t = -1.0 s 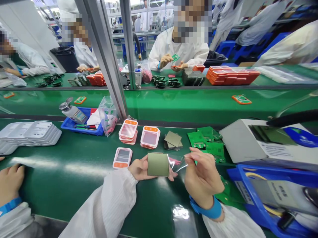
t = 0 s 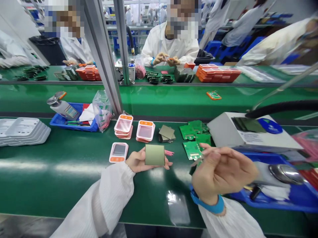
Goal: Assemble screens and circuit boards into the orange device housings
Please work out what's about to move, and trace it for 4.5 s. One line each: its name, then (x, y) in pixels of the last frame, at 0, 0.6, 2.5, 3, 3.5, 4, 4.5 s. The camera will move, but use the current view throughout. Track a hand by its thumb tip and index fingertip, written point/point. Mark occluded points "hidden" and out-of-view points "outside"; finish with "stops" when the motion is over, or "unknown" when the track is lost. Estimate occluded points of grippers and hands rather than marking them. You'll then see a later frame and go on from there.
olive-green LCD screen: (155, 155) (159, 154) hidden hidden (175, 149) (176, 140) (174, 142)
left hand: (144, 153)/(165, 151) (155, 154)/(171, 154) unknown
right hand: (212, 151)/(229, 150) (192, 196)/(193, 180) unknown

